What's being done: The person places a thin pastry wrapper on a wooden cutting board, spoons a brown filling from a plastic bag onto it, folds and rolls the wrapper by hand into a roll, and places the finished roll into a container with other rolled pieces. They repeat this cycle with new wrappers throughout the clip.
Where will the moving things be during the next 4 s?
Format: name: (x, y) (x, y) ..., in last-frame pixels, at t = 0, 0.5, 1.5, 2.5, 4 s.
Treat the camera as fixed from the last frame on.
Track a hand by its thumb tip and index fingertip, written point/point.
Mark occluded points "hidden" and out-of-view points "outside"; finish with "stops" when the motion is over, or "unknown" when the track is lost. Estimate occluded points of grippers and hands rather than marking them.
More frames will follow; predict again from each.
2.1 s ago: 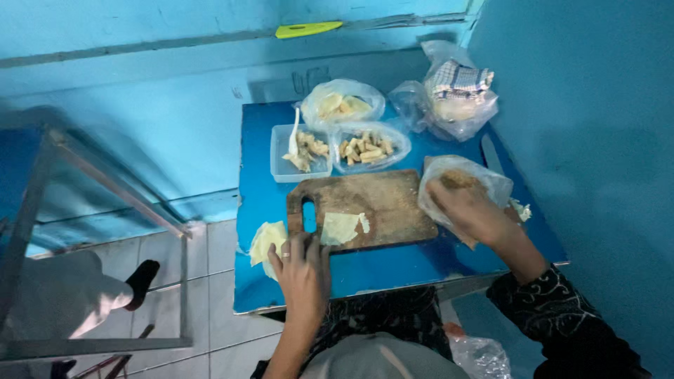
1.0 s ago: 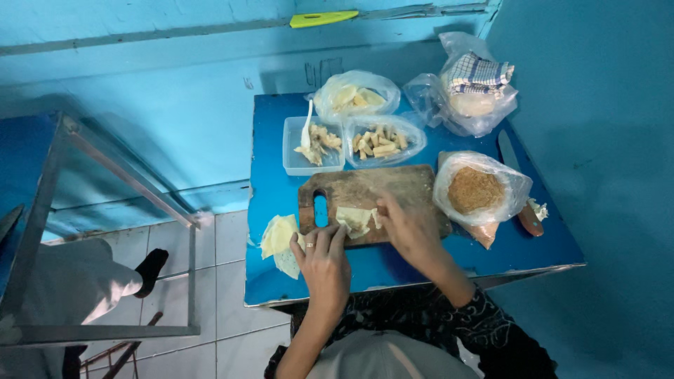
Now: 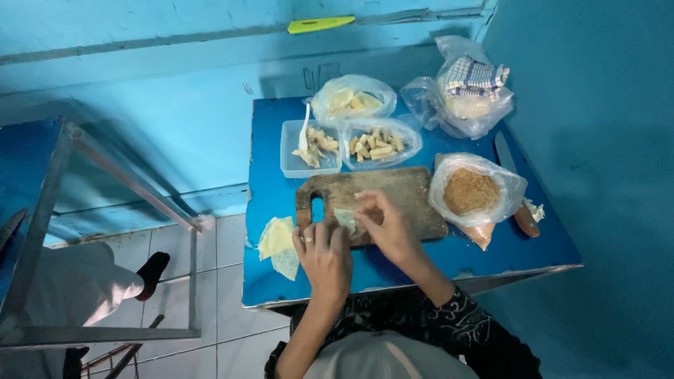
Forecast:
left hand: (344, 233)/(341, 230) (344, 232)/(342, 230) (343, 230)/(340, 225) (337, 230)/(334, 224) (337, 227)/(330, 211)
right hand: (358, 216)/(361, 196) (360, 217)/(362, 203) (361, 234)/(348, 211) (350, 229)/(349, 220) (350, 222)/(352, 216)

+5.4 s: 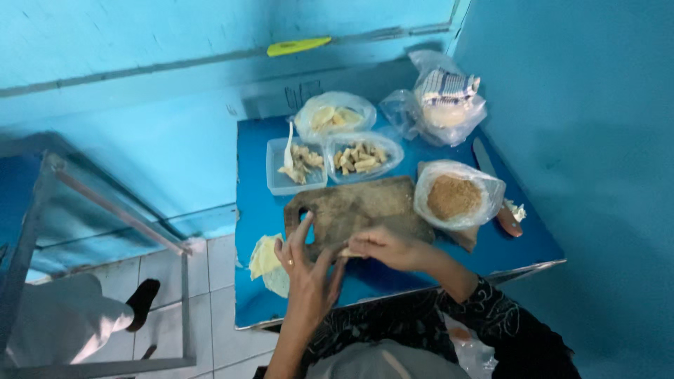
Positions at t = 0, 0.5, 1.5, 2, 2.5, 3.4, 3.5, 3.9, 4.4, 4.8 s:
thin pale pastry wrapper: (353, 253) (344, 221) hidden hidden hidden hidden hidden hidden hidden hidden
thin pale pastry wrapper: (277, 281) (277, 281) (304, 257) (359, 239) (345, 224) (344, 224) (344, 224) (335, 227) (342, 227) (342, 227)
left hand: (344, 259)/(341, 245) (334, 257)/(318, 227) (263, 275)/(257, 269) (333, 251)/(312, 211) (322, 236)/(322, 203) (384, 270)/(355, 238) (384, 272)/(354, 241) (380, 274)/(353, 244) (353, 263)/(338, 252) (322, 245)/(313, 243)
right hand: (352, 247)/(353, 256) (350, 224)/(350, 220) (306, 249)/(307, 238) (371, 233)/(351, 216) (354, 204)/(341, 187) (335, 178)/(330, 179) (355, 190)/(336, 200) (360, 230)/(339, 209) (431, 210)/(429, 196) (434, 198)/(448, 180)

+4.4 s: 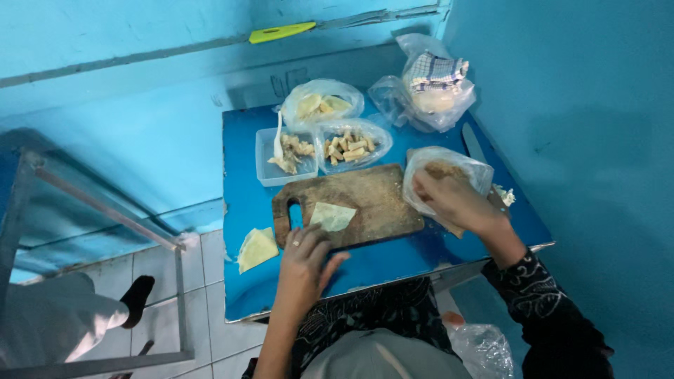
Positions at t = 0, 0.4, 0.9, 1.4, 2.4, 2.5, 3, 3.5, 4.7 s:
left hand: (344, 253)/(329, 243) (313, 236)/(304, 234) (314, 234)/(312, 236) (331, 225)/(325, 226) (325, 227)/(321, 216) (325, 228)/(323, 222) (329, 225)/(321, 218) (326, 230)/(322, 224) (310, 220)/(304, 200)
right hand: (422, 197)/(420, 183) (424, 185)/(438, 166) (332, 231)/(323, 212) (354, 212)/(351, 191) (343, 215)/(336, 197) (342, 214)/(335, 202) (337, 219)/(338, 213) (340, 225)/(342, 217) (333, 217)/(338, 212)

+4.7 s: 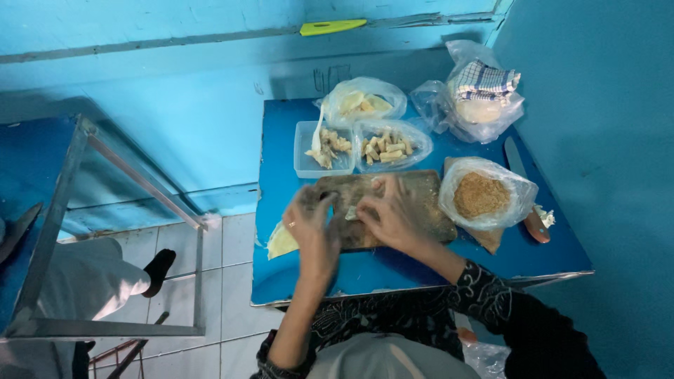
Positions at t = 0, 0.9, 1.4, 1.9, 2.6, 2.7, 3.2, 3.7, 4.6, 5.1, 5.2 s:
thin pale pastry wrapper: (352, 213) (352, 201) (386, 153) hidden hidden hidden hidden hidden hidden hidden hidden
small stack of yellow pastry wrappers: (281, 241) (291, 234) (297, 236) (310, 242) (315, 254) (336, 263) (367, 238) (340, 221) (342, 229) (334, 230) (329, 230)
left hand: (336, 217)/(333, 196) (281, 241)/(269, 230) (285, 241)/(285, 232) (303, 244)/(289, 209) (285, 230)/(268, 209) (275, 235)/(259, 214) (361, 236)/(363, 225) (327, 231)/(341, 228) (339, 236)/(327, 221) (321, 230)/(316, 219) (311, 233)/(304, 221)
right hand: (359, 216)/(364, 212) (361, 212)/(359, 196) (393, 149)/(385, 138) (316, 255)/(305, 215) (315, 249)/(306, 221) (338, 265)/(328, 235) (363, 234)/(351, 198) (348, 227)/(351, 208) (357, 231)/(365, 210) (382, 218)/(381, 210) (394, 208)/(393, 203)

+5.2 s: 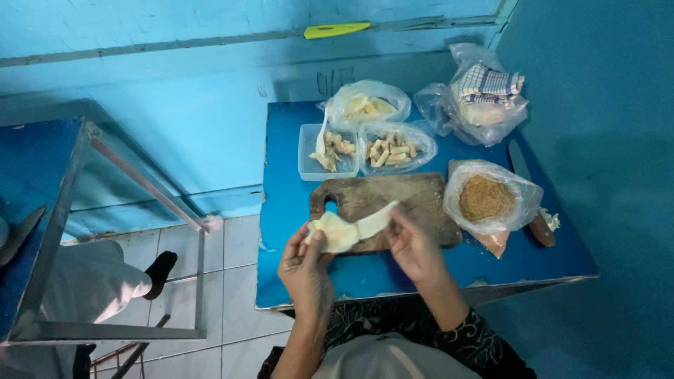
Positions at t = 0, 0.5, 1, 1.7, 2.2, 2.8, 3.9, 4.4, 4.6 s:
small stack of yellow pastry wrappers: (333, 233) (310, 239) (349, 237) (318, 236) (303, 233) (310, 237) (358, 225) stops
thin pale pastry wrapper: (376, 221) (354, 224) (357, 224) (357, 224) (357, 224) (357, 224) hidden hidden hidden
torn pastry wrapper piece: hidden hidden hidden (397, 221) (362, 268) (371, 260) stops
left hand: (315, 236)/(308, 224) (296, 242)/(287, 228) (343, 247)/(322, 218) (310, 244)/(295, 221) (297, 244)/(278, 215) (296, 242)/(298, 223) (344, 222)/(343, 209) (345, 235)/(346, 221) (353, 240)/(349, 224)
right hand: (397, 211)/(397, 206) (357, 245)/(359, 208) (371, 222)/(378, 205) (399, 213)/(396, 202) (368, 268)/(360, 254) (346, 215)/(342, 192) (367, 225)/(370, 201) (363, 222)/(364, 200) (366, 217)/(365, 200)

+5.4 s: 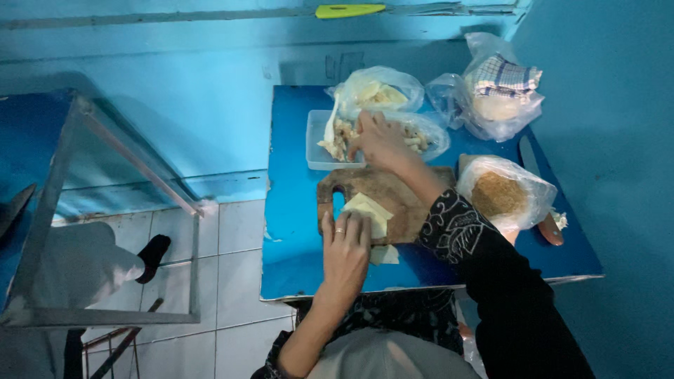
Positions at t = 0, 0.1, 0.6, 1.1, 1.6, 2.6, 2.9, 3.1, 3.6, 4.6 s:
left hand: (363, 239)/(362, 216) (363, 240)/(363, 217) (363, 240)/(362, 216) (353, 241)/(355, 219) (344, 235)/(354, 208) (343, 226)/(338, 224) (346, 230)/(343, 224) (337, 241)/(348, 229) (350, 234)/(356, 223) (348, 245)/(357, 227)
right hand: (365, 154)/(354, 160) (364, 149)/(354, 158) (383, 222)/(365, 201) (395, 208)/(375, 183) (463, 211)/(459, 192) (368, 234)/(354, 208) (386, 221)/(390, 194) (392, 233)/(396, 205) (385, 229)/(393, 202) (370, 224)/(380, 202)

